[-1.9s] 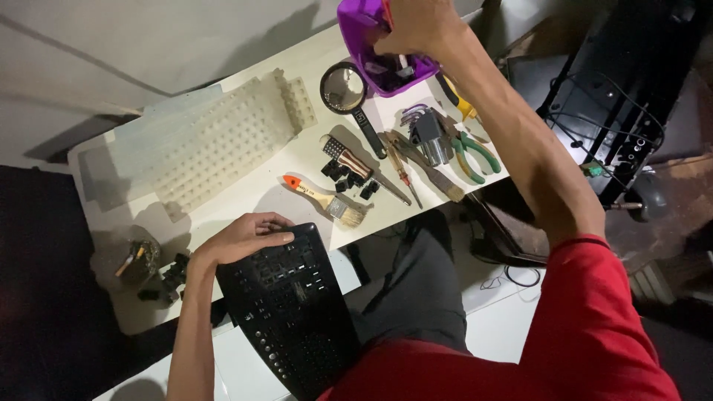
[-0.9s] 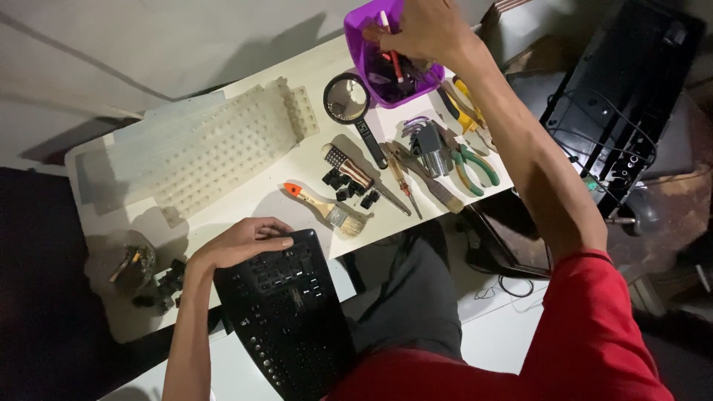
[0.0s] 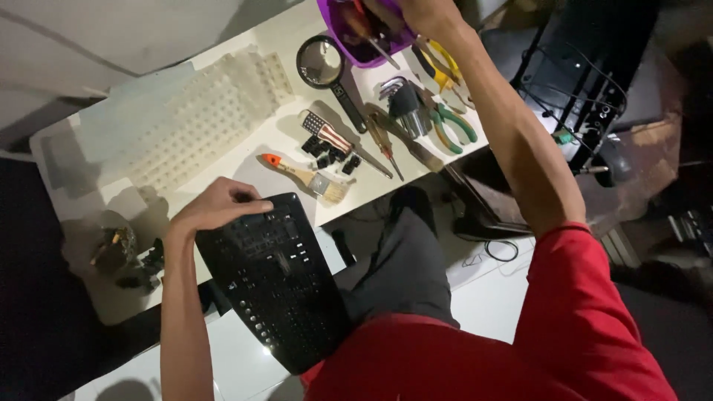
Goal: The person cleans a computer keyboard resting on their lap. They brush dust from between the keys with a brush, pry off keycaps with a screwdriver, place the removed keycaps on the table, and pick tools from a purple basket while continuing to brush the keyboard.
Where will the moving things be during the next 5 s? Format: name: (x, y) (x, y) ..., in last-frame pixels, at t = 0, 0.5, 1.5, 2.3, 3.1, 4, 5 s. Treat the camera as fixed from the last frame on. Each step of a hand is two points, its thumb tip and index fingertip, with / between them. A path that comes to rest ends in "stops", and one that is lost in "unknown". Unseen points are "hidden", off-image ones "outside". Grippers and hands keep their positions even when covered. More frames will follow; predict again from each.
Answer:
purple plastic basket: hidden hidden (382, 266) (387, 260) (384, 266) (385, 265) (391, 278)
bunch of tools with amber screwdriver and red toothbrush: (363, 27) (372, 127) (385, 273) (378, 261) (389, 268) (421, 245) (379, 298)
left hand: (273, 205)/(265, 215) (268, 206)/(253, 206) (375, 300)/(366, 281) (387, 294)/(373, 277) (381, 301)/(375, 281) (382, 301)/(374, 279) (394, 310)/(391, 311)

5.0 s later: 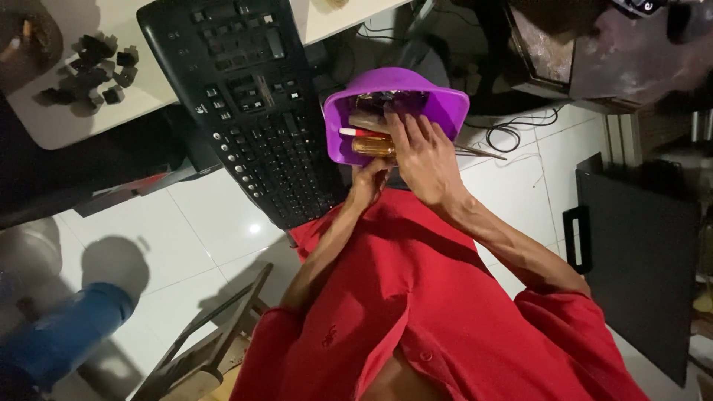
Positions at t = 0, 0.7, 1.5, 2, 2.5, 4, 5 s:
purple plastic basket: (394, 117) (394, 117) (395, 112) (399, 100) (404, 98) (408, 84) outside
bunch of tools with amber screwdriver and red toothbrush: (379, 138) (378, 133) (390, 125) (396, 113) (400, 112) (400, 98) outside
left hand: (393, 157)/(389, 159) (399, 148)/(384, 144) (387, 154)/(386, 151) (396, 145)/(389, 125) (397, 141)/(391, 124) (401, 123)/(388, 105) (371, 71)/(367, 27)
right hand: (401, 138)/(390, 114) (399, 151)/(386, 108) (436, 93)/(386, 84) (421, 109)/(425, 114) (425, 101)/(434, 106) (467, 63)/(474, 66) outside

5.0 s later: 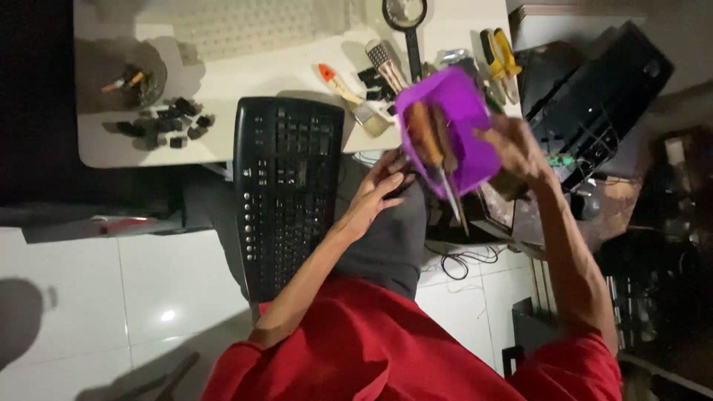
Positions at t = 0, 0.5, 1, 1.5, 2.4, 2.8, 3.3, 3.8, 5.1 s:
purple plastic basket: (448, 131) (474, 6) hidden hidden hidden hidden hidden hidden hidden
bunch of tools with amber screwdriver and red toothbrush: (432, 138) outside hidden hidden hidden hidden hidden hidden hidden
small thin metal prying tool: hidden hidden hidden hidden hidden (348, 127) (350, 146) (338, 129) (327, 110)
left hand: (405, 174)/(397, 150) (392, 214)/(401, 209) (375, 209)/(381, 205) (343, 197)/(349, 191) (329, 121)/(325, 112) (350, 137)/(350, 129) (343, 150)/(348, 151) (321, 142)/(320, 132) (305, 117)/(306, 114)
right hand: (482, 128)/(485, 132) outside/(489, 11) unknown

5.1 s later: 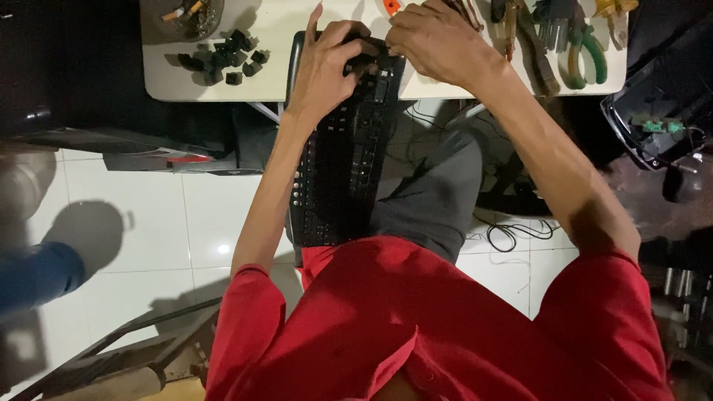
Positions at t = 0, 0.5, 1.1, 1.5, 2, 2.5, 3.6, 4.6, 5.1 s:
small thin metal prying tool: (390, 49) (389, 46) (384, 44) (391, 44) (391, 43) (383, 39) (378, 40) (380, 38) (382, 32)
left hand: (366, 56)/(367, 52) (375, 54)/(375, 50) (378, 56)/(365, 47) (379, 61)/(372, 50) (382, 57)/(374, 34) (378, 56)/(377, 32) (379, 58)/(377, 38) (396, 66)/(377, 53) (389, 54)/(385, 58)
right hand: (395, 46)/(398, 46) (395, 45)/(396, 39) (394, 43)/(400, 40) (398, 46)/(399, 41) (397, 54)/(403, 42) (404, 47)/(393, 37) (386, 46)/(385, 40) (392, 46)/(407, 51) (396, 44)/(398, 43)

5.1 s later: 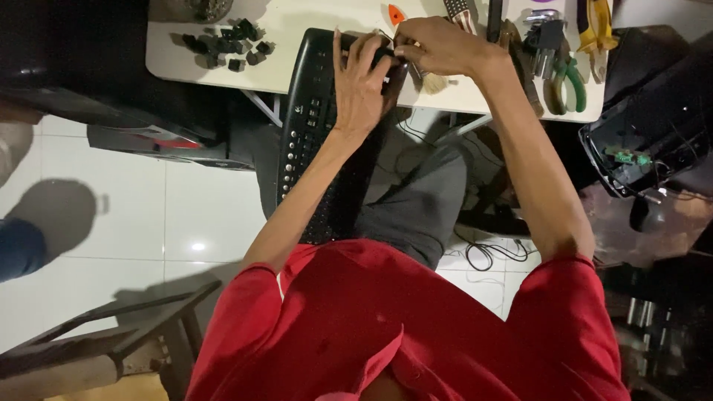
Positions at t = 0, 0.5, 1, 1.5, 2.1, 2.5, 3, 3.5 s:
small thin metal prying tool: (387, 38) (391, 36) (391, 37) (408, 38) (414, 42) (389, 53) (383, 51) (383, 43)
left hand: (392, 58)/(387, 62) (395, 57)/(391, 66) (393, 56)/(395, 55) (395, 86)/(395, 86) (413, 150)/(411, 151) (394, 90)/(381, 81) (401, 76)/(391, 61) (401, 73)/(395, 59)
right hand: (399, 50)/(400, 50) (413, 52)/(413, 61) (408, 52)/(415, 61) (405, 52)/(404, 52) (415, 50)/(415, 51) (407, 54)/(396, 45) (415, 48)/(406, 57) (415, 55)/(415, 61)

